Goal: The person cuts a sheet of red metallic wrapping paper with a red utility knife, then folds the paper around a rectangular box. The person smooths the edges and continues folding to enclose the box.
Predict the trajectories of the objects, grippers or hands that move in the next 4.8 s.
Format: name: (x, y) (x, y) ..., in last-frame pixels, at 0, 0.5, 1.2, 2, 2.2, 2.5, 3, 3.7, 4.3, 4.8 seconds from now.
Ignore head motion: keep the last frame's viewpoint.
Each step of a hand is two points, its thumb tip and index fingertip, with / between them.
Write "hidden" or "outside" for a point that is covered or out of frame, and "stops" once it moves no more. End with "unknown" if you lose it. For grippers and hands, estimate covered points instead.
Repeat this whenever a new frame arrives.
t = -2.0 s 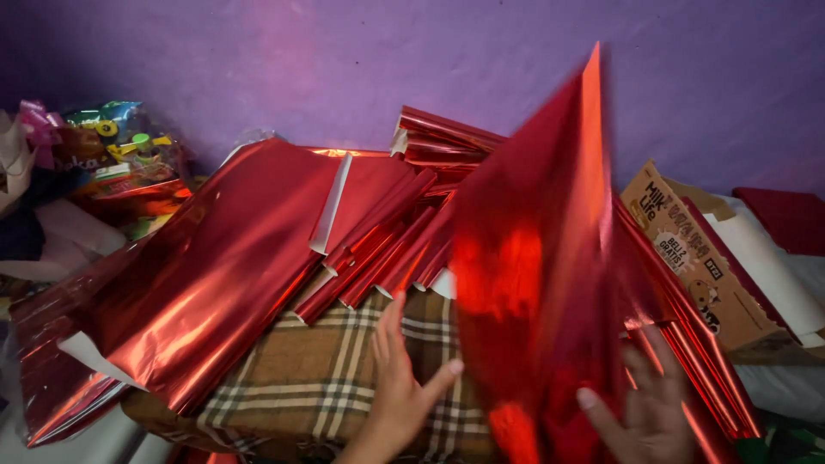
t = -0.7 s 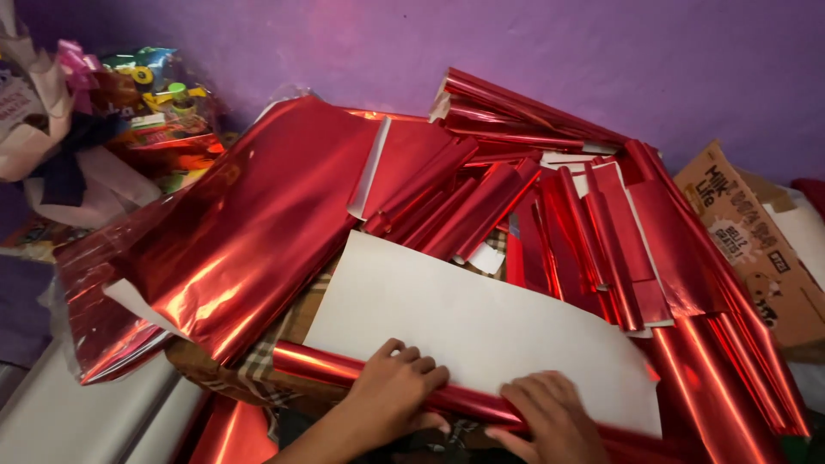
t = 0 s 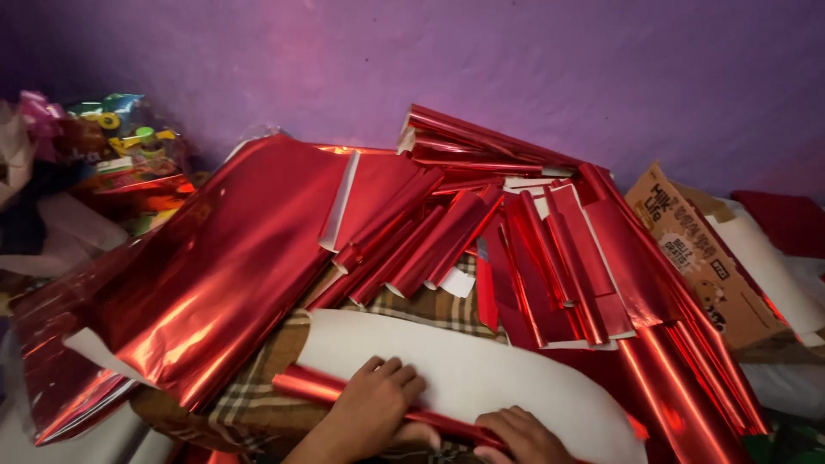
large red metallic paper sheet: (451, 400) (460, 402) (459, 386) (625, 190) (624, 209) (569, 173) (430, 200) (511, 230) (520, 263) (522, 279)
small red metallic paper piece: (576, 277) (576, 277) (576, 277) (576, 277) (576, 277) (576, 277) (576, 277) (576, 277) (576, 277) (525, 246)
small red metallic paper piece: (547, 247) (547, 247) (547, 247) (547, 247) (547, 247) (547, 247) (547, 247) (547, 247) (547, 247) (551, 265)
left hand: (443, 451)/(420, 389) (444, 436)/(423, 396) (434, 406)/(426, 368) (473, 374)/(463, 336) (455, 384)/(450, 325) (444, 351)/(441, 297) (469, 336)/(457, 309) (470, 342)/(466, 328) (527, 346)/(517, 304) (524, 332)/(502, 291)
right hand: (474, 451)/(476, 424) (468, 442)/(474, 393) (476, 402)/(484, 355) (477, 305)/(490, 305) (464, 312)/(478, 316) (447, 324)/(458, 312) (429, 365)/(444, 339) (515, 349)/(536, 304) (557, 298)/(574, 268) (555, 326)/(563, 299)

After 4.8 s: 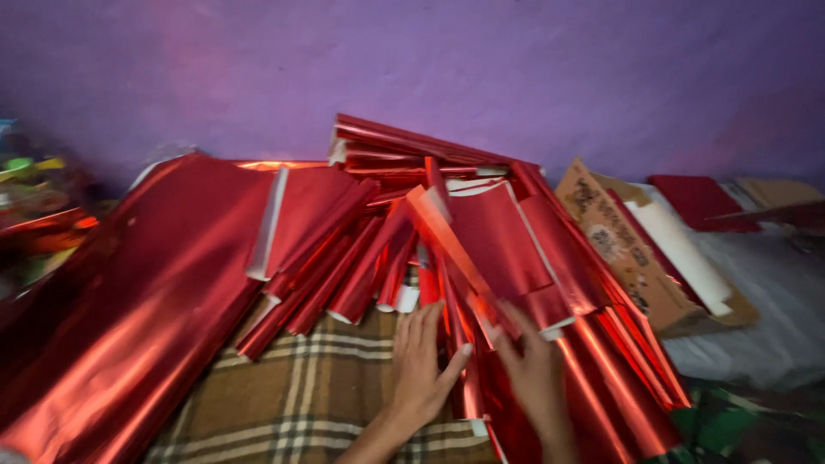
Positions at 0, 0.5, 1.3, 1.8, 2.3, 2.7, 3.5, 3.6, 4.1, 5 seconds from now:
small red metallic paper piece: (458, 258) (332, 334) (352, 363) (376, 353) (319, 362) (290, 456) (334, 392) (344, 389) (315, 427) (313, 432)
small red metallic paper piece: (474, 286) (414, 330) (402, 341) stops
left hand: (466, 345)/(441, 304) (347, 351)/(353, 343) (345, 378)/(340, 350) (318, 356)/(309, 336) (379, 419)/(377, 386) (338, 450)/(331, 398) (328, 388)/(331, 354) (334, 387)/(329, 359) (288, 406)/(234, 377) (344, 435)/(346, 378)
right hand: (496, 333)/(502, 304) (437, 391)/(427, 356) (391, 396)/(383, 375) (411, 378)/(407, 349) (403, 378)/(394, 355) (390, 432)/(359, 417) (384, 431)/(378, 399) (395, 414)/(389, 379) (390, 400)/(375, 373) (382, 373)/(371, 348)

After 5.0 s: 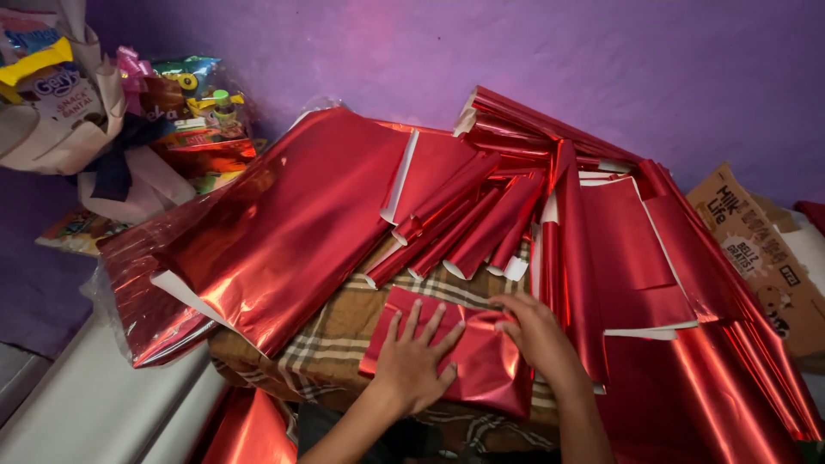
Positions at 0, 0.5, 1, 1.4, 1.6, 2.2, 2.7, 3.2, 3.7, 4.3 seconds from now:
small red metallic paper piece: (449, 351) (458, 338) (452, 333) (457, 325) (462, 328) (460, 338) (457, 342) (458, 343) (445, 351) (459, 345)
small red metallic paper piece: (550, 271) (550, 271) (550, 271) (550, 271) (550, 271) (550, 271) (564, 287) (553, 282) (469, 312) (532, 286)
left hand: (463, 365)/(465, 320) (461, 348)/(458, 303) (449, 342)/(454, 305) (457, 353)/(456, 301) (459, 353)/(455, 303) (456, 350)/(448, 307) (487, 358)/(460, 302) (487, 356)/(466, 303) (474, 346)/(447, 325) (463, 331)/(456, 301)
right hand: (496, 325)/(487, 302) (454, 359)/(452, 324) (460, 340)/(474, 302) (468, 333)/(480, 294) (453, 339)/(458, 301) (473, 339)/(472, 311) (537, 324)/(535, 298) (538, 320)/(551, 292) (507, 324)/(506, 310) (552, 315)/(524, 308)

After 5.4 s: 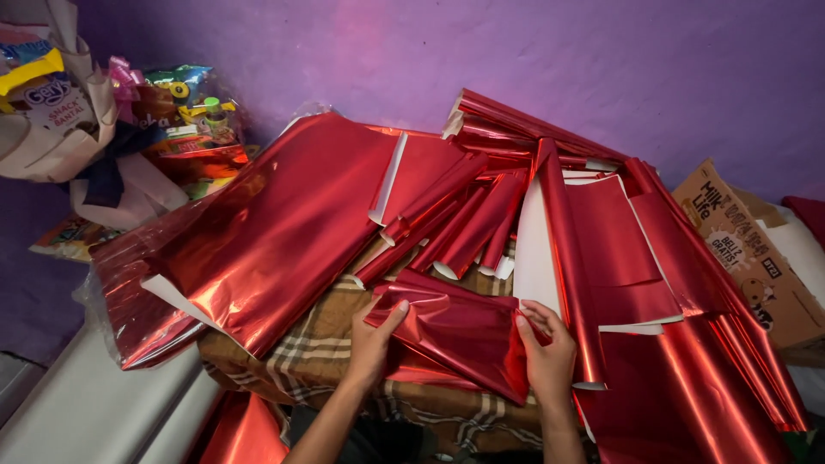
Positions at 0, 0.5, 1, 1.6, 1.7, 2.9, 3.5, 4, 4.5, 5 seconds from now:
small red metallic paper piece: (432, 370) (432, 370) (432, 370) (432, 370) (432, 370) (417, 340) (441, 354) (454, 362) stops
small red metallic paper piece: (454, 333) (453, 312) (444, 309) (441, 319) (438, 318) (455, 279) (441, 325) (446, 333) (454, 321) (459, 332)
left hand: (405, 303)/(405, 308) (388, 295)/(384, 282) (385, 304)/(365, 273) (384, 306)/(387, 285) (383, 305)/(385, 284) (499, 415)/(495, 359) (522, 420)/(506, 372) (403, 331)/(365, 307) (393, 302)/(388, 285) (433, 323)/(421, 323)
right hand: (520, 318)/(523, 304) (519, 322)/(526, 301) (508, 338)/(498, 312) (496, 333)/(493, 315) (495, 334)/(488, 318) (515, 310)/(519, 295) (494, 335)/(494, 312) (497, 343)/(492, 312) (512, 325)/(518, 303) (514, 329)/(523, 303)

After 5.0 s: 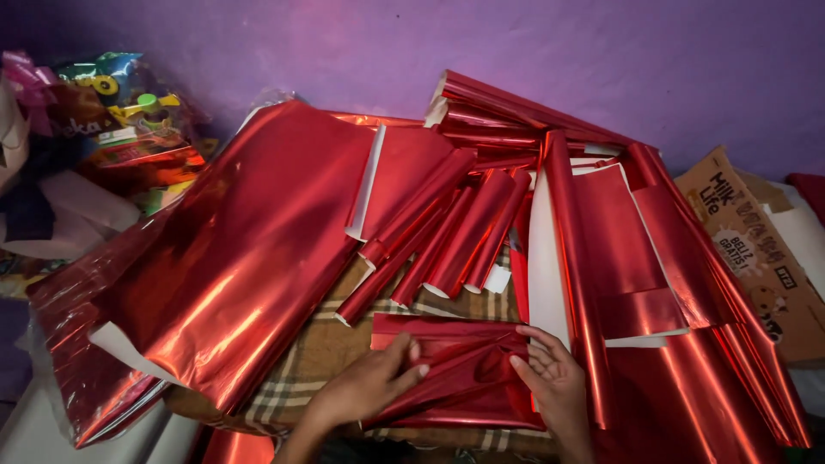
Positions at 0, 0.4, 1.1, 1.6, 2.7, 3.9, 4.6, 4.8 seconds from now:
small red metallic paper piece: (454, 365) (462, 343) (454, 355) (453, 350) (452, 371) (453, 372) stops
left hand: (424, 366)/(412, 364) (422, 326)/(414, 325) (429, 324)/(429, 314) (492, 382)/(485, 343) (493, 378)/(490, 334) (493, 385)/(489, 336) (495, 401)/(491, 339) (480, 384)/(485, 339)
right hand: (513, 359)/(521, 329) (517, 360)/(528, 325) (507, 361)/(503, 347) (521, 356)/(524, 332) (535, 439)/(534, 407) (474, 459)/(483, 401) (460, 457)/(460, 400) (464, 451)/(460, 404)

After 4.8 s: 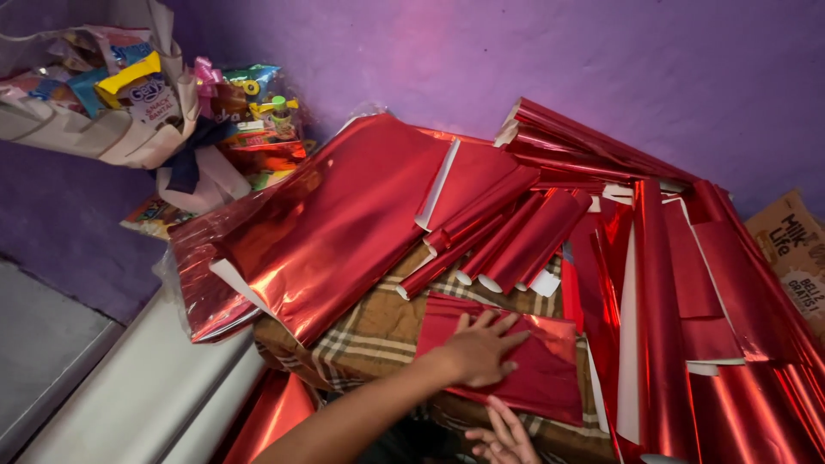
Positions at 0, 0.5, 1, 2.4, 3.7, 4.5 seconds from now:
small red metallic paper piece: (499, 357) (503, 353) (502, 355) (493, 339) (488, 324) (484, 325)
left hand: (520, 365)/(529, 331) (507, 364)/(525, 332) (503, 360)/(522, 336) (488, 372)/(509, 333) (489, 328)/(499, 311) (489, 317)/(498, 310)
right hand: (493, 444)/(494, 402) (525, 420)/(511, 387) (480, 401)/(478, 378) (511, 359)/(526, 322) (523, 334)/(521, 315) (526, 338)/(527, 319)

